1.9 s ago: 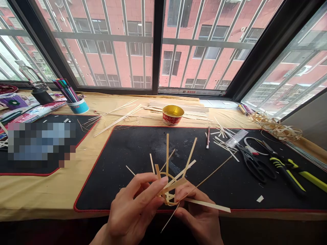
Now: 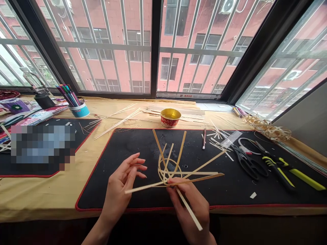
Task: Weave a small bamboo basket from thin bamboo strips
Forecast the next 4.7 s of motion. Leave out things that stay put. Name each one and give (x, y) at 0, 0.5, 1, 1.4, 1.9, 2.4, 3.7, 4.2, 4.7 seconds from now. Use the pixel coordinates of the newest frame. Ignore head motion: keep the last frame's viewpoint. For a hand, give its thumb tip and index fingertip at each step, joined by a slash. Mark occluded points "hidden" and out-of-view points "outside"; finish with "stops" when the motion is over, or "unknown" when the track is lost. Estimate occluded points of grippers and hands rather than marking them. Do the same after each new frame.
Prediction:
partly woven bamboo basket: (170, 174) (166, 174) (167, 183) (168, 182) (167, 163) (166, 135) (163, 142) (164, 142) (161, 134)
left hand: (139, 165)/(140, 154) (139, 174)/(127, 155) (139, 199)/(137, 182) (152, 187)/(144, 166) (157, 154)/(152, 144) (161, 145)/(155, 133) (162, 143)/(160, 144) (164, 145)/(162, 145) (157, 143)/(161, 143)
right hand: (173, 190)/(169, 185) (162, 205)/(162, 184) (241, 201)/(244, 181) (195, 165)/(187, 150) (174, 156)/(169, 150) (173, 134)/(174, 135) (167, 140)/(167, 140) (165, 145)/(166, 144) (169, 147)/(167, 145)

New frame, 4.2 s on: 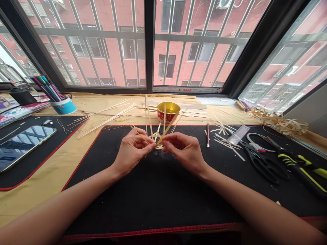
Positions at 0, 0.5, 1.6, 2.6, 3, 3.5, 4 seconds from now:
partly woven bamboo basket: (159, 140) (155, 130) (157, 135) (154, 144) stops
left hand: (159, 145)/(157, 144) (150, 142)/(154, 142) (153, 146)/(155, 147) (149, 151)/(158, 153) (150, 150)/(155, 151) (150, 151)/(152, 155) (152, 151)/(154, 152)
right hand: (161, 144)/(162, 143) (166, 147)/(163, 144) (165, 146)/(162, 143) (158, 154)/(156, 160) (159, 151)/(157, 150) (159, 149)/(159, 149) (160, 146)/(159, 147)

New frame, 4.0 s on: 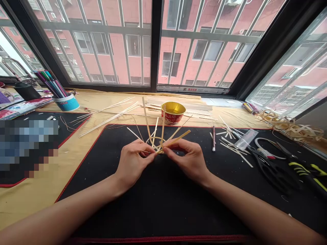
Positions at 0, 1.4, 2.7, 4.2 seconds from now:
partly woven bamboo basket: (156, 146) (156, 146) (169, 137) (160, 148)
left hand: (156, 153)/(158, 154) (139, 126)/(160, 132) (155, 141)/(151, 146) (156, 143)/(147, 140)
right hand: (165, 149)/(163, 149) (175, 155)/(173, 153) (180, 135)/(183, 134) (171, 146)/(174, 145)

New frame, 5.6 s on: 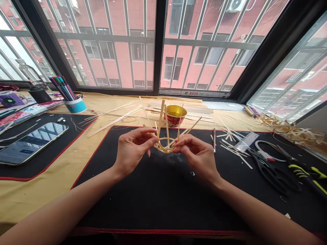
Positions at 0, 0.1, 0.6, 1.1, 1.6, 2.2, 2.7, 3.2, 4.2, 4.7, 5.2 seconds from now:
partly woven bamboo basket: (166, 144) (166, 143) (168, 149) (167, 151) (169, 150) (173, 147) (172, 144) (168, 148) (167, 147) (166, 144) (167, 144)
left hand: (162, 139)/(158, 131) (163, 139)/(157, 124) (169, 140)/(154, 137) (175, 146)/(155, 133) (177, 149)/(157, 138) (185, 150)/(168, 149) (166, 138)/(160, 126) (165, 144)/(157, 129) (164, 141)/(156, 138) (162, 139)/(154, 118) (161, 140)/(155, 115)
right hand: (177, 143)/(177, 146) (176, 145)/(176, 145) (178, 145)/(181, 145) (172, 153)/(175, 150) (171, 156)/(178, 150) (170, 153)/(174, 151) (175, 145)/(177, 148) (174, 146)/(175, 149) (172, 148)/(173, 150) (172, 150)/(173, 153) (170, 152)/(171, 153)

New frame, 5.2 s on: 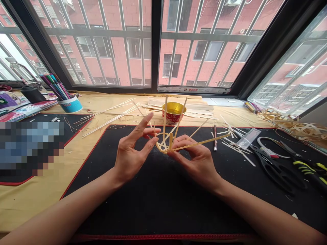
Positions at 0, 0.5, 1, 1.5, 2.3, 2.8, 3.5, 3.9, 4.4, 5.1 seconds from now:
partly woven bamboo basket: (165, 144) (164, 145) (164, 143) (165, 143) (165, 145) (173, 139) (171, 144) (171, 145) (170, 151) (170, 155)
left hand: (158, 139)/(152, 113) (157, 140)/(156, 114) (156, 137)/(154, 121) (154, 137)/(160, 133) (153, 137)/(161, 119) (134, 119)/(133, 116) (154, 133)/(144, 115) (154, 134)/(152, 120) (154, 133)/(150, 131) (159, 142)/(152, 142)
right hand: (168, 152)/(169, 153) (169, 151)/(169, 153) (170, 148)/(171, 151) (170, 148)/(174, 155) (172, 144)/(173, 145) (186, 133)/(187, 138) (185, 137)/(183, 142) (188, 135)/(186, 141) (190, 144)/(192, 149) (186, 152)/(188, 155)

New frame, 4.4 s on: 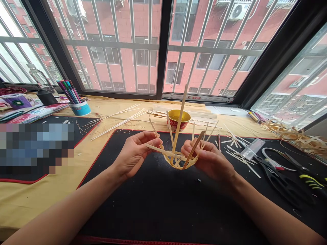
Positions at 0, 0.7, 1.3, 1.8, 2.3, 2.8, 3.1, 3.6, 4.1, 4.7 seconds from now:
partly woven bamboo basket: (178, 158) (177, 162) (168, 152) (167, 155) (167, 156) (167, 154) (167, 155) (166, 156) (166, 158) (166, 154)
left hand: (164, 140)/(159, 138) (167, 149)/(160, 148) (164, 146)/(159, 141) (161, 144)/(156, 143) (163, 147)/(160, 144) (165, 145)/(159, 146) (165, 145)/(159, 146) (165, 146)/(158, 148) (163, 147)/(160, 149) (162, 144)/(163, 141)
right hand: (197, 152)/(199, 157) (193, 159)/(195, 162) (180, 157)/(180, 156) (175, 160)/(178, 162) (175, 160)/(177, 162) (176, 159)/(176, 159) (176, 159)/(177, 161) (176, 160)/(177, 163) (177, 162)/(178, 164) (178, 157)/(173, 151)

